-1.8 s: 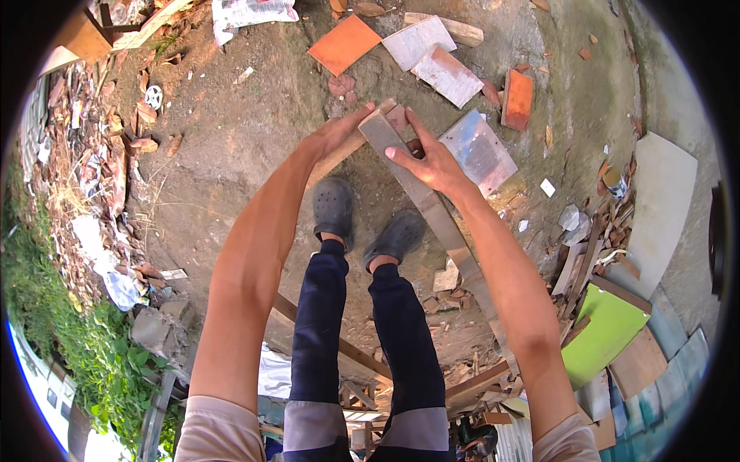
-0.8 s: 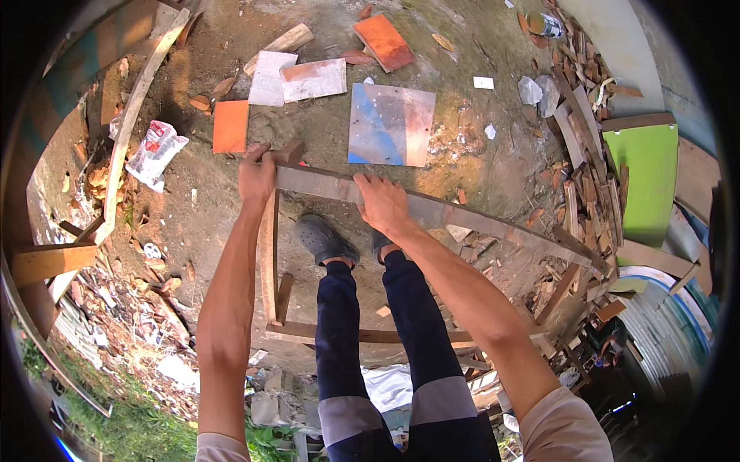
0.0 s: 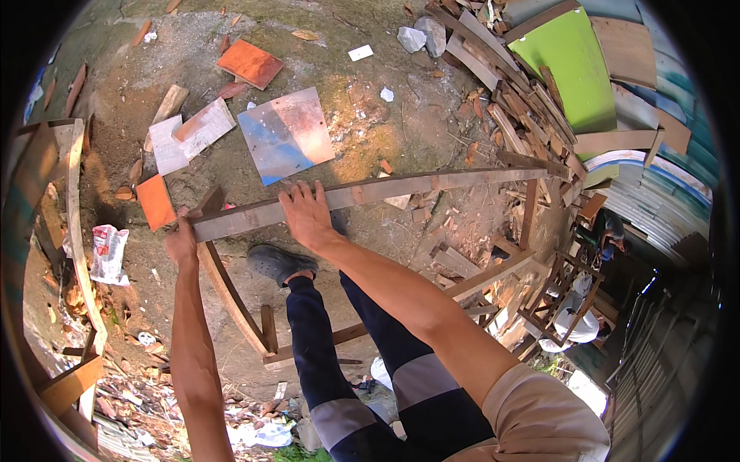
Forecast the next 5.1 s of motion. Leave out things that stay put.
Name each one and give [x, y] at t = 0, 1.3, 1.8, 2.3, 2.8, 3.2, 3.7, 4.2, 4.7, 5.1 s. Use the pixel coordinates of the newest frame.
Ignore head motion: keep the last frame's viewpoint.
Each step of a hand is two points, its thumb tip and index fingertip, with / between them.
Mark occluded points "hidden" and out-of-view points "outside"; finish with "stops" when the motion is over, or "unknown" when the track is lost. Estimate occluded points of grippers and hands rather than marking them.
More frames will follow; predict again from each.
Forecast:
long grey-brown wooden plank: [393, 187] [365, 192] [347, 195] [342, 198] [343, 206] [345, 209] [348, 207] [341, 209] [338, 197] [339, 196]
left hand: [183, 208]/[189, 220] [166, 219]/[191, 227] [192, 219]/[198, 224] [196, 225]/[202, 228] [198, 237]/[205, 239] [194, 238]/[205, 239] [187, 219]/[202, 244] [166, 235]/[199, 234] [180, 227]/[198, 235] [177, 223]/[194, 228]
right hand: [287, 217]/[284, 191] [263, 231]/[280, 193] [211, 240]/[221, 212] [214, 245]/[219, 220] [219, 256]/[226, 233] [218, 258]/[225, 230] [218, 258]/[233, 223] [216, 257]/[230, 219] [209, 243]/[222, 214] [205, 238]/[217, 213]

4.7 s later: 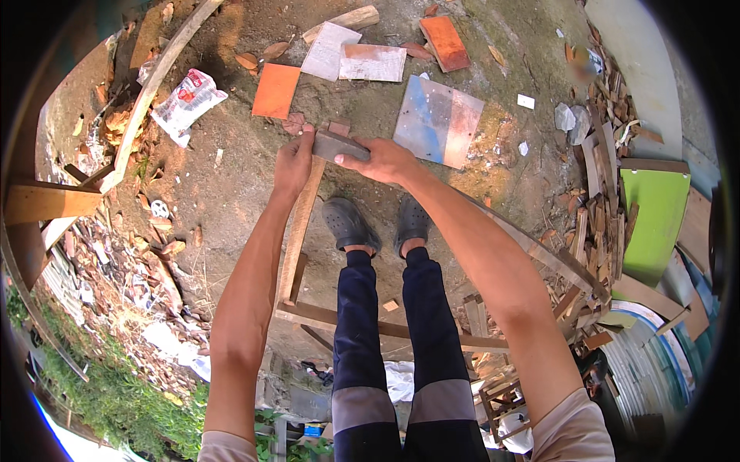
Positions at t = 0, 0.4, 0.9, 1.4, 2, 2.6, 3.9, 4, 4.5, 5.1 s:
long grey-brown wooden plank: [479, 208] [479, 208] [483, 213] [477, 209] [477, 208] [476, 212] [484, 201] [487, 201] [492, 199] [492, 205]
left hand: [312, 127]/[316, 148] [312, 121]/[316, 139] [327, 109]/[320, 128] [334, 114]/[323, 132] [332, 110]/[321, 131] [320, 116]/[318, 127] [303, 113]/[304, 120] [305, 113]/[301, 119] [312, 113]/[303, 117] [314, 107]/[303, 116]
right hand: [334, 163]/[353, 147] [334, 156]/[349, 142] [337, 169]/[353, 139] [346, 176]/[342, 128] [346, 173]/[347, 130] [367, 191]/[380, 144] [331, 171]/[343, 156] [332, 170]/[343, 154] [333, 168]/[346, 154] [337, 180]/[348, 133]

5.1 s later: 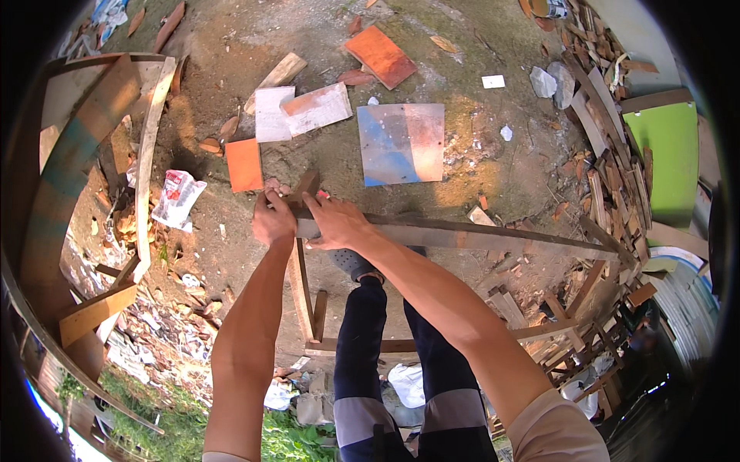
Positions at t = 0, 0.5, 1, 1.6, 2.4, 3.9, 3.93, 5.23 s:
long grey-brown wooden plank: [456, 236] [463, 223] [441, 205] [439, 204] [344, 184] [530, 203] stops
left hand: [270, 188]/[268, 193] [254, 218]/[279, 205] [269, 212]/[288, 204] [274, 221]/[293, 210] [300, 208]/[286, 207] [417, 333]/[402, 347] [417, 335]/[403, 348] [439, 376]/[431, 382]
right hand: [311, 245]/[309, 198] [320, 235]/[307, 194] [324, 226]/[310, 189] [324, 222]/[308, 189] [315, 227]/[312, 185] [444, 384]/[434, 377] [441, 387]/[431, 380] [453, 375]/[446, 368]

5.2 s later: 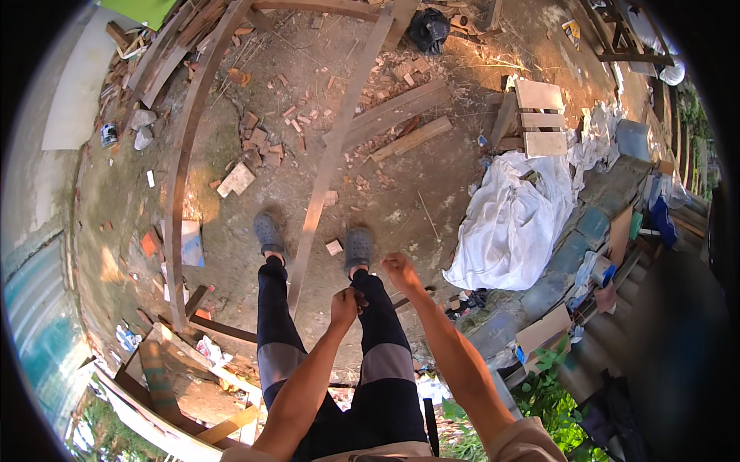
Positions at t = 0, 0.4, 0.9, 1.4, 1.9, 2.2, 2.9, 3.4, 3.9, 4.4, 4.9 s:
long grey-brown wooden plank: [178, 173] [178, 173] [178, 173] [178, 173] [178, 173] [178, 173] [178, 173] [178, 173] [217, 213] [219, 216] [221, 222]
small thin wood sliver: hidden hidden hidden [321, 123] [303, 149] [288, 161] [223, 251] [178, 274] [181, 282] stops
left hand: [350, 286]/[362, 296] [308, 248]/[321, 260] [283, 201]/[293, 211] [283, 203]/[294, 212] [278, 207]/[289, 216] [273, 203]/[284, 209] [216, 253]/[227, 248] [195, 335]/[205, 337] [186, 323]/[196, 319] stops
right hand: [382, 260]/[385, 258] [366, 220]/[371, 224] [315, 154]/[317, 155] [327, 128]/[328, 129] [300, 149]/[305, 146] [281, 164]/[287, 163] [222, 251]/[223, 250] [176, 275]/[178, 271] [181, 283]/[182, 279] [182, 284]/[182, 282] [185, 286]/[185, 284]

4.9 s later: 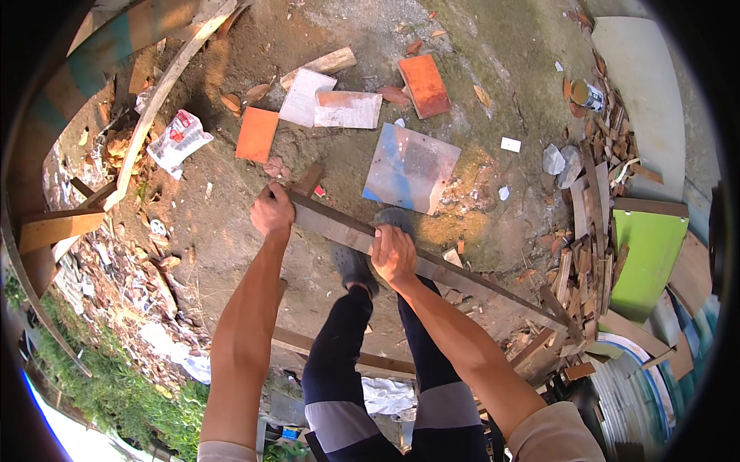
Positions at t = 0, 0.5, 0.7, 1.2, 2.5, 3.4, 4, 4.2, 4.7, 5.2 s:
small thin wood sliver: [377, 232] [347, 205] [321, 200] [312, 198] hidden hidden hidden hidden [318, 193] [315, 196]
right hand: [378, 233]/[379, 230] [349, 205]/[350, 205] [321, 201]/[322, 199] [309, 195]/[309, 199] [317, 205]/[313, 207] [314, 201]/[314, 205] [316, 205]/[318, 208] [319, 179]/[316, 181] [319, 195]/[316, 194] [314, 202]/[313, 200]

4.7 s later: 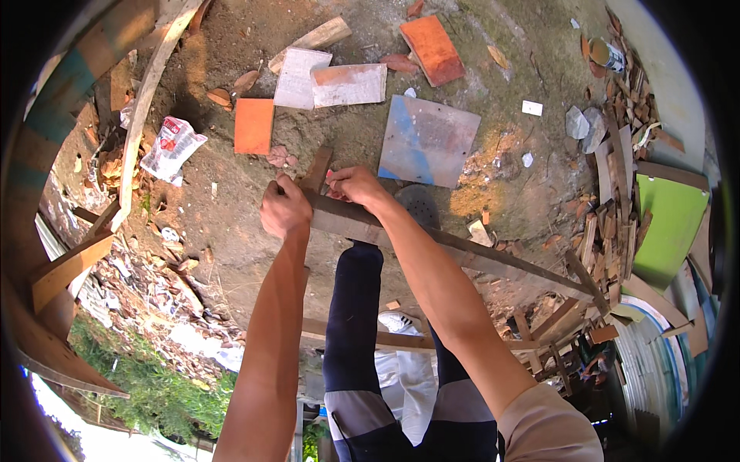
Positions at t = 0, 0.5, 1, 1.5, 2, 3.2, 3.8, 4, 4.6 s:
long grey-brown wooden plank: [462, 251] [465, 251] [470, 253] [463, 252] [462, 251] [463, 253] [497, 257] [466, 253] [464, 252]
small thin wood sliver: [328, 182] [326, 187] [325, 171] hidden hidden hidden [334, 158] [332, 164] [327, 183]
right hand: [330, 185]/[327, 184] [326, 194]/[324, 190] [326, 168]/[322, 165] [324, 193]/[328, 195] [341, 151]/[341, 153] [325, 191]/[327, 192] [335, 157]/[336, 158] [327, 195]/[327, 196] [324, 195]/[322, 197]

